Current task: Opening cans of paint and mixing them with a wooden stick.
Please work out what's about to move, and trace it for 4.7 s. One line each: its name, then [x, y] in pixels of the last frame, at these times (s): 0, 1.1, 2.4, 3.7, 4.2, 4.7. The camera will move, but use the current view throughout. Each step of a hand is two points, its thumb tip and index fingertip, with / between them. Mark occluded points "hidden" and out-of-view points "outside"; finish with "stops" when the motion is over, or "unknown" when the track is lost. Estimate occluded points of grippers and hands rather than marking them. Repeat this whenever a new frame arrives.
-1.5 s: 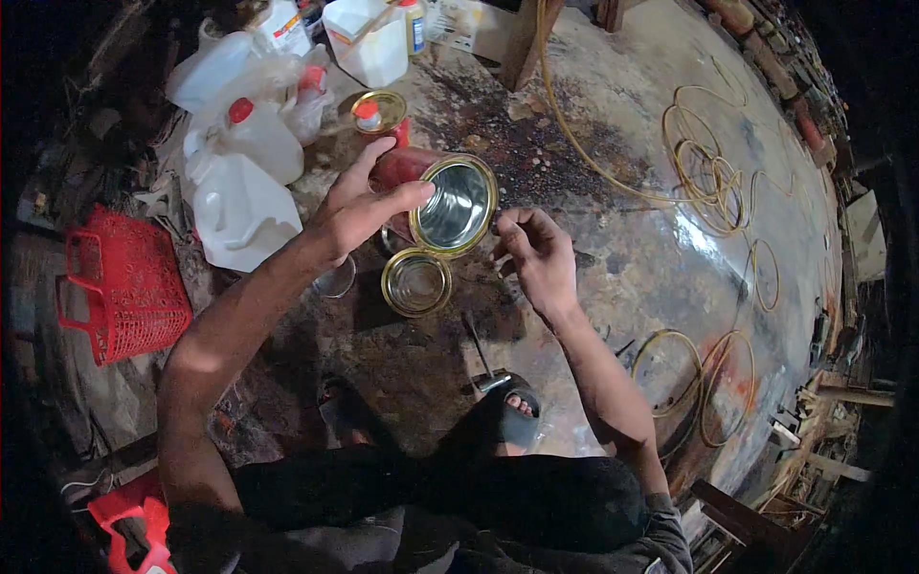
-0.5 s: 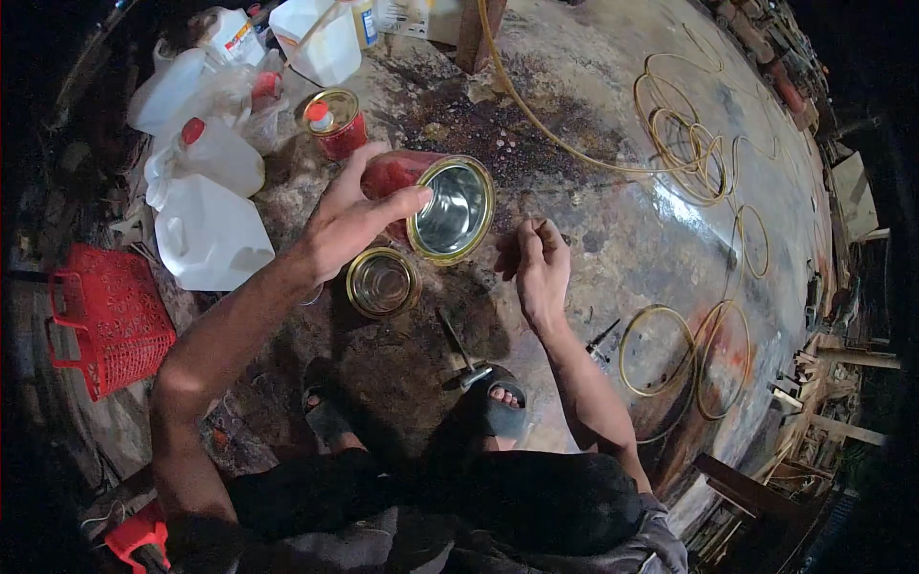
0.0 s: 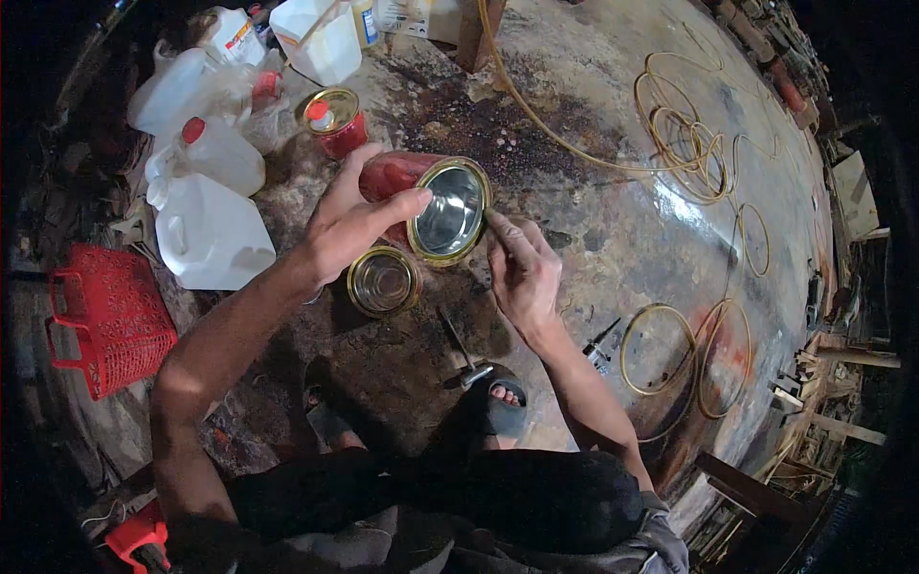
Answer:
open red paint can with gold rim: [432, 204] [399, 184] [327, 230] stops
left hand: [422, 193]/[384, 151] [336, 173]/[371, 166] [321, 273]/[285, 191] [320, 283]/[278, 195] stops
right hand: [500, 244]/[494, 217] [517, 304]/[510, 320] [508, 323]/[502, 336] stops

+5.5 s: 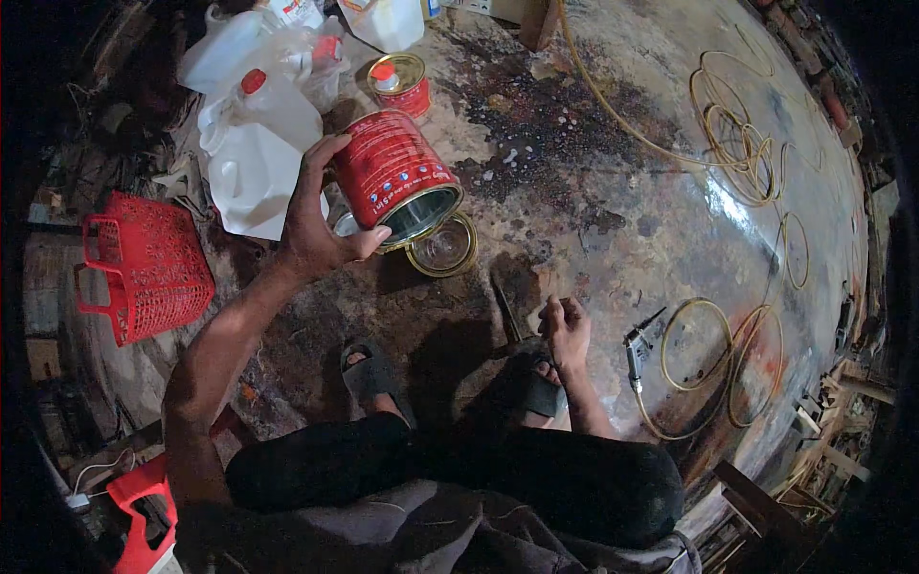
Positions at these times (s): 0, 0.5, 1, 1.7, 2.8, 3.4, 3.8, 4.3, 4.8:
open red paint can with gold rim: [396, 178] [396, 183] [392, 185] [386, 181] [529, 147] [616, 191] [609, 190] stops
left hand: [380, 231]/[344, 136] [363, 202]/[336, 137] [349, 191]/[337, 147] [333, 174]/[344, 155] [498, 116]/[506, 123] [606, 161]/[592, 170] [462, 145]/[459, 147] [366, 254]/[364, 207] [368, 246]/[367, 198]
right hand: [553, 299]/[548, 314] [552, 299]/[547, 313] [537, 308]/[542, 312] [525, 314]/[534, 319] [542, 316]/[546, 322] [544, 317]/[546, 313] [556, 309]/[553, 303] [467, 169]/[478, 165] [440, 166]/[445, 180]

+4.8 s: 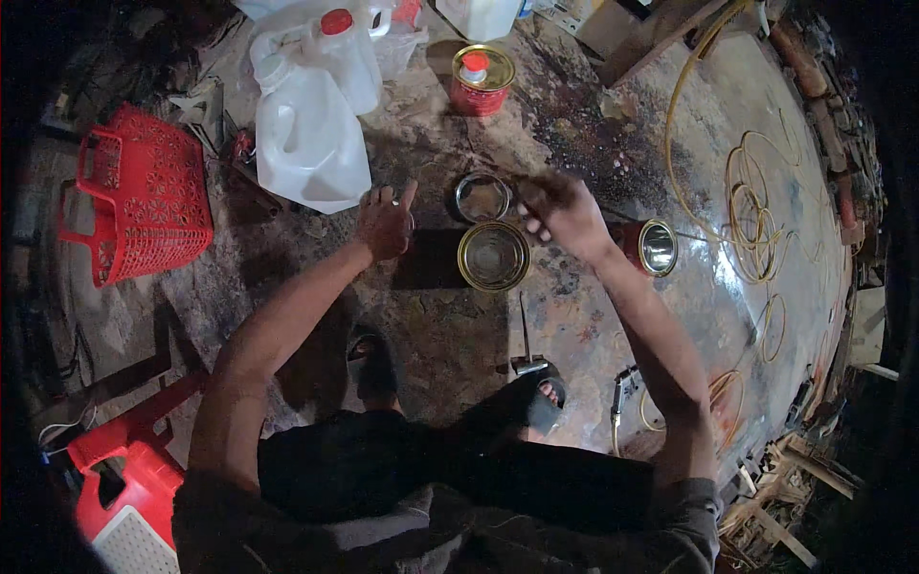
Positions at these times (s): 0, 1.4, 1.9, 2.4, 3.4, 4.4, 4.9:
red can lid with silver underside: hidden [419, 187] [502, 255] [494, 256] [504, 259] stops
left hand: [397, 232]/[409, 182] [380, 209]/[384, 204] [454, 269]/[464, 264] [465, 244]/[446, 211] [519, 208]/[504, 160] [521, 159]/[496, 104] [513, 219]/[499, 175]
right hand: [525, 189]/[522, 202] [472, 183]/[454, 164] [552, 257]/[540, 238] [516, 255]/[541, 252] [523, 346]/[512, 324] [526, 348]/[518, 331] [542, 344]/[537, 329]

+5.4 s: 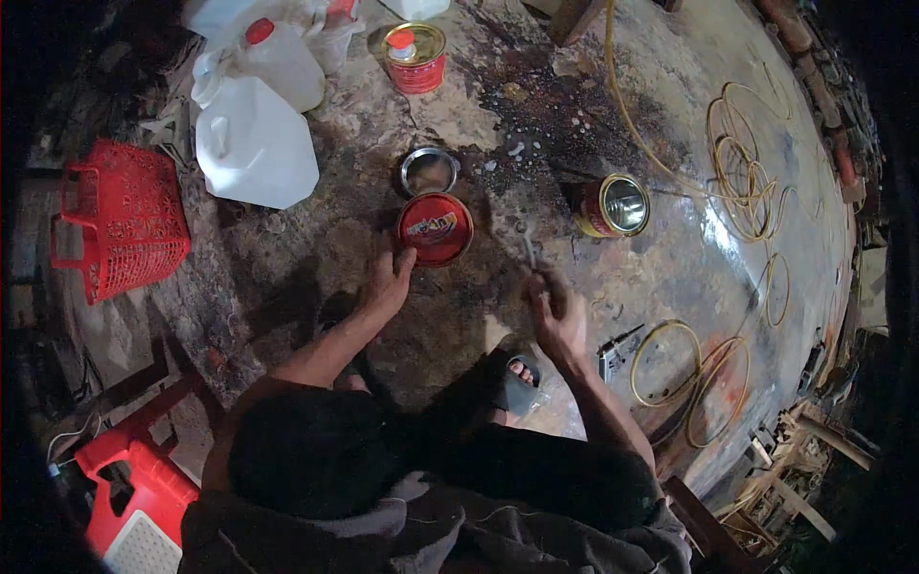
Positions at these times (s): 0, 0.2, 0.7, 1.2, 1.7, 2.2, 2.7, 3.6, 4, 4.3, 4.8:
red and yellow Ruby paint can: [435, 232] [435, 232] [435, 232] [435, 232] [435, 232] [428, 232] [356, 120] [376, 108] stops
red can lid with silver underside: [434, 228] [434, 228] [434, 228] [434, 228] [434, 228] [424, 228] [350, 111] [344, 97] stops
red and yellow Ruby can with spout: [415, 59] [415, 59] [415, 59] [415, 59] [415, 59] [415, 59] [415, 59] [433, 122] [501, 235] [517, 277] [534, 269]
small red screw cap: [401, 39] [401, 39] [401, 39] [401, 39] [401, 39] [401, 39] [401, 39] [428, 101] [504, 244] [516, 252] [536, 264]
hammer-like metal socket tool: [530, 253] [524, 228] [507, 227] [468, 195] [521, 258] [484, 302] [479, 299] [503, 303] stops
left hand: [409, 249]/[384, 233] [411, 245]/[393, 233] [392, 239]/[395, 240] [419, 250]/[392, 236] [460, 271]/[460, 188] [422, 271]/[449, 198] [365, 147]/[355, 80] [416, 107]/[418, 98] [477, 250]/[480, 232] [513, 277]/[503, 259] [514, 275]/[529, 254]
right hand: [536, 276]/[534, 284] [529, 265]/[530, 260] [515, 255]/[519, 246] [489, 231]/[491, 226] [536, 284]/[536, 281] [517, 323]/[518, 318] [515, 318]/[515, 305] [494, 224]/[503, 214] [530, 229]/[507, 226] [535, 278]/[532, 270] [543, 279]/[552, 268]

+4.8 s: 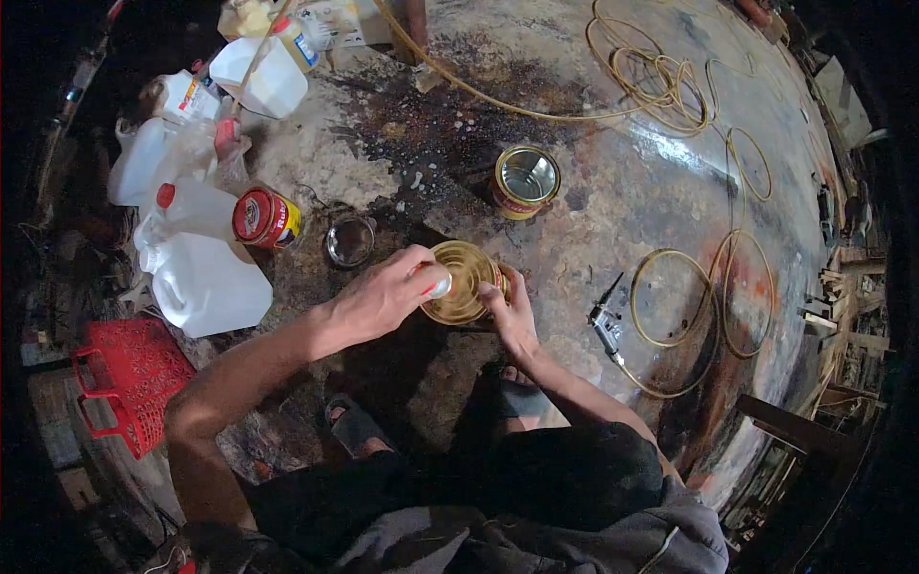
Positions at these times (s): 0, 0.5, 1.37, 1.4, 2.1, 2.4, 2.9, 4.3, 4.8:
red and yellow Ruby can with spout: [461, 283] [463, 287] [482, 285] [483, 286] [614, 240] [624, 198] [611, 170] [618, 161] [619, 160]
small red screw cap: [429, 284] [429, 285] hidden hidden [387, 303] [398, 314] [395, 318] stops
left hand: [437, 298]/[442, 274] [433, 302]/[435, 280] [416, 270]/[420, 278] [417, 274]/[420, 281] [405, 313]/[398, 308] [409, 324]/[406, 313] [406, 328]/[402, 317] stops
right hand: [484, 285]/[498, 268] [485, 288]/[500, 271] [514, 288]/[519, 276] [516, 289]/[522, 276] [644, 249]/[651, 242] [649, 204]/[659, 207] [622, 171]/[661, 171] [619, 163]/[675, 153] [621, 164]/[680, 154]

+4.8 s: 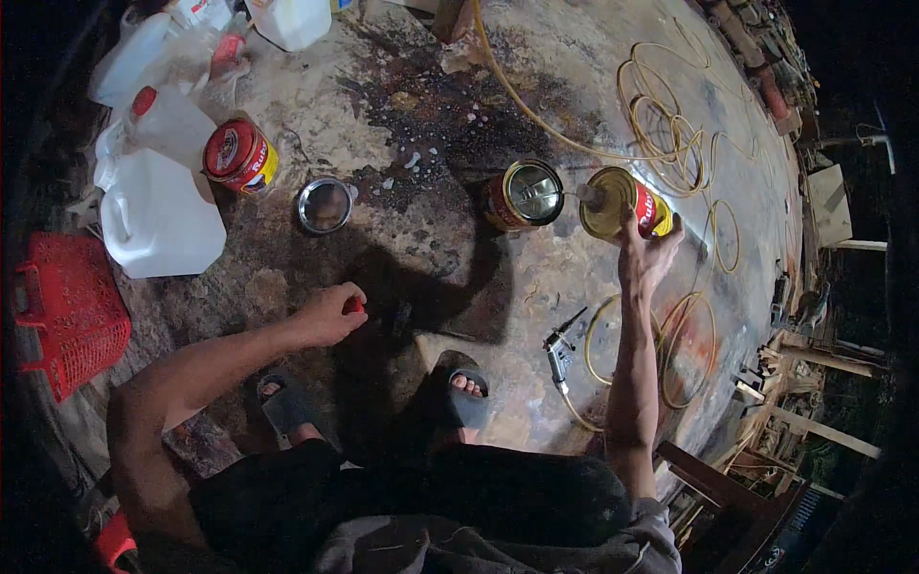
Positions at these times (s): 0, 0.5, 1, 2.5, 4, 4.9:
red and yellow Ruby can with spout: [623, 205] [624, 206] [615, 205] [453, 238] [431, 249] [429, 249]
small red screw cap: [355, 306] [354, 305] [354, 306] [395, 223] [357, 248] [371, 245]
left hand: [363, 318]/[358, 303] [363, 318]/[357, 303] [365, 320]/[354, 306] [406, 231]/[392, 220] [353, 245]/[359, 255] [376, 241]/[365, 258]
right hand: [626, 210]/[680, 217] [629, 209]/[678, 218] [641, 205]/[667, 221] [471, 245]/[514, 230] [412, 269]/[493, 237] [411, 268]/[489, 247]

